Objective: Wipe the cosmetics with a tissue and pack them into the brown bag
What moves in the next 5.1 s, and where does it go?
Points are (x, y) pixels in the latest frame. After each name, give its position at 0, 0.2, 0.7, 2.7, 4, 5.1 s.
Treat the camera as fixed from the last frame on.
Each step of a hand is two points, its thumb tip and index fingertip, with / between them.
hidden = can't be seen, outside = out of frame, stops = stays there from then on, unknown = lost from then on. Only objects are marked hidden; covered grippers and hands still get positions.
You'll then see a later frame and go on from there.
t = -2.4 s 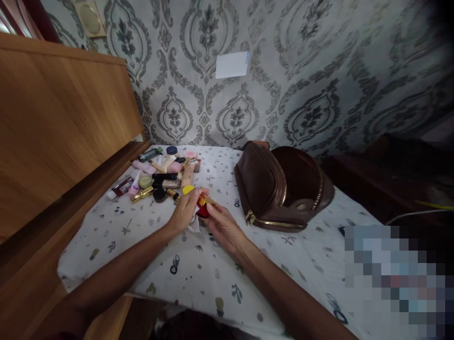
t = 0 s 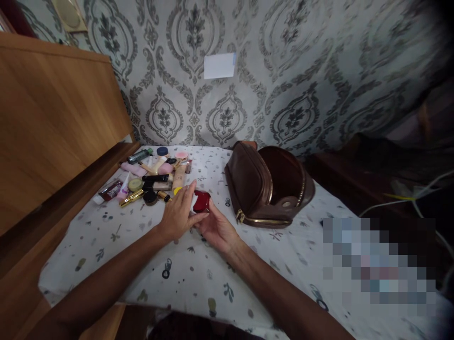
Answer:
red cosmetic jar with gold lid: (202, 201) (200, 201) (207, 200) (273, 205) (335, 176) (314, 153)
white tissue: (194, 203) (190, 204) (190, 204) (228, 228) (273, 236) (260, 231)
left hand: (208, 213)/(197, 181) (206, 211)/(194, 183) (201, 213)/(200, 193) (248, 211)/(241, 217) (261, 233)/(288, 215) (241, 227)/(267, 207)
right hand: (207, 198)/(199, 196) (205, 202)/(206, 195) (203, 203)/(213, 194) (263, 223)/(275, 187) (337, 177)/(333, 168) (317, 149)/(317, 146)

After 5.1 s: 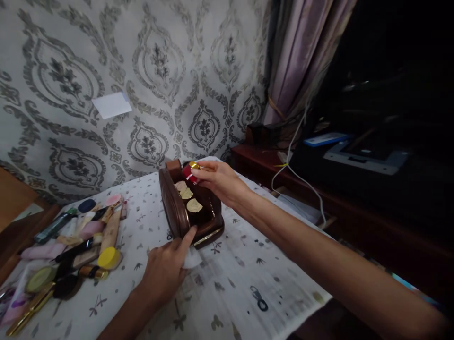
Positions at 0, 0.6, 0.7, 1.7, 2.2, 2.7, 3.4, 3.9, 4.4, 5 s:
red cosmetic jar with gold lid: (192, 173) (187, 178) (185, 185) (186, 192) hidden hidden (186, 197) (190, 198) (194, 199) (194, 199)
white tissue: (192, 258) (191, 258) (193, 258) (191, 261) (191, 258) (192, 258) (190, 258) (144, 280) (60, 261) (84, 245)
left hand: (174, 265)/(193, 227) (179, 264)/(193, 226) (180, 265)/(193, 227) (181, 264)/(193, 227) (180, 265)/(195, 226) (181, 263)/(193, 226) (182, 263)/(193, 225) (131, 296)/(151, 262) (49, 272)/(65, 252) (72, 252)/(87, 240)
right hand: (188, 171)/(194, 164) (182, 186)/(184, 174) (184, 192)/(184, 182) (184, 201)/(189, 188) unknown

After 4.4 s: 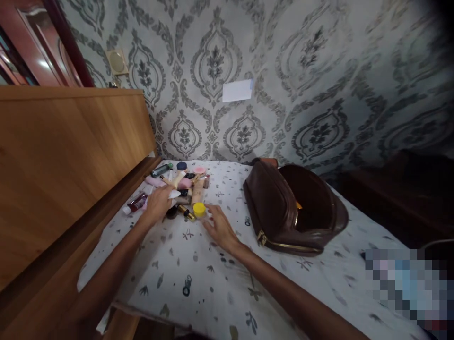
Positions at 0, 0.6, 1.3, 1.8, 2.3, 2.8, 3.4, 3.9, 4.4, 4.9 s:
white tissue: (174, 195) (183, 192) hidden hidden (177, 195) (178, 203) (198, 224) (235, 225) (219, 211) (212, 225)
pink jar with rose-gold band: (199, 171) (199, 171) (197, 162) (196, 155) (183, 181) (183, 187) (213, 210) (219, 215) (225, 222) (226, 219)
left hand: (169, 197)/(176, 190) (177, 193)/(185, 190) (207, 170)/(205, 166) (199, 149)/(200, 155) (175, 167)/(190, 174) (173, 174)/(189, 177) (206, 190)/(215, 198) (237, 241)/(248, 222) (231, 239)/(224, 207) (225, 226)/(215, 234)
right hand: (204, 220)/(200, 206) (197, 216)/(199, 202) (198, 216)/(202, 200) (208, 191)/(207, 185) (206, 185)/(207, 183) (208, 192)/(207, 186) (210, 221)/(216, 197) (230, 229)/(222, 225) (226, 237)/(225, 209) (222, 232)/(233, 207)

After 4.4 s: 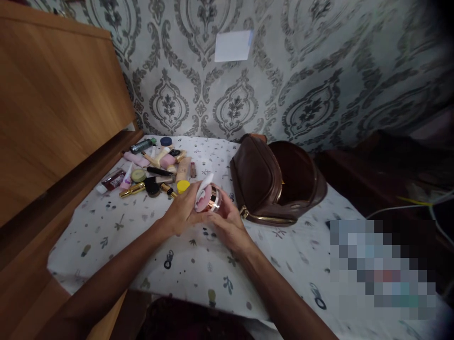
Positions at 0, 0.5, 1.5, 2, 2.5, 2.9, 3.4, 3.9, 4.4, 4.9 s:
white tissue: (204, 187) (196, 202) (196, 196) (211, 203) (202, 200) (206, 203) (197, 191) (198, 190) (209, 195) (212, 200)
pink jar with rose-gold band: (210, 198) (211, 195) (209, 203) (220, 199) (207, 211) (216, 207) (207, 201) (205, 204) (214, 201) (217, 200)
left hand: (215, 216)/(210, 183) (209, 203)/(199, 210) (209, 207)/(207, 186) (209, 217)/(215, 198) (209, 208)/(211, 190) (208, 207)/(211, 208) (193, 185)/(203, 191) (194, 186)/(205, 188) (207, 205)/(215, 188) (208, 216)/(224, 215)
right hand: (209, 213)/(211, 185) (206, 209)/(219, 184) (200, 212)/(211, 195) (208, 207)/(219, 190) (197, 220)/(203, 194) (201, 214)/(213, 190) (211, 207)/(212, 195) (213, 205)/(209, 191) (217, 201)/(220, 193) (223, 199)/(216, 192)

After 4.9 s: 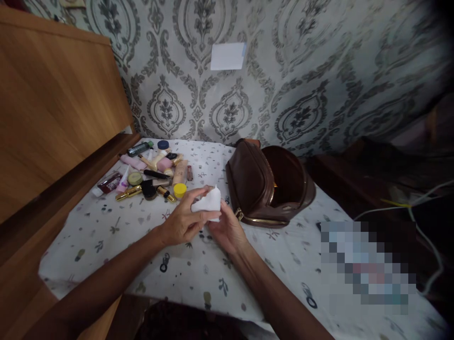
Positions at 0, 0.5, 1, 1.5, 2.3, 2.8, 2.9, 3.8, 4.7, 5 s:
white tissue: (208, 202) (202, 210) (189, 196) (189, 189) (200, 198) (193, 199) (189, 197) (208, 195) (205, 198) (194, 208)
pink jar with rose-gold band: (212, 202) (215, 201) (205, 206) (205, 203) (210, 200) (204, 200) (204, 203) (212, 202) (216, 204) (200, 211)
left hand: (204, 218)/(220, 216) (195, 212)/(199, 219) (191, 200)/(197, 199) (191, 199)/(184, 178) (204, 207)/(208, 190) (205, 210)/(207, 194) (202, 207)/(205, 193) (201, 208)/(214, 193) (202, 206)/(211, 193) (197, 196)/(205, 193)
right hand: (219, 200)/(212, 194) (230, 194)/(217, 193) (217, 201)/(209, 195) (212, 201)/(209, 190) (212, 204)/(217, 191) (220, 199)/(213, 202) (219, 198)/(211, 200) (216, 200)/(213, 192) (201, 210)/(219, 193) (191, 224)/(204, 199)

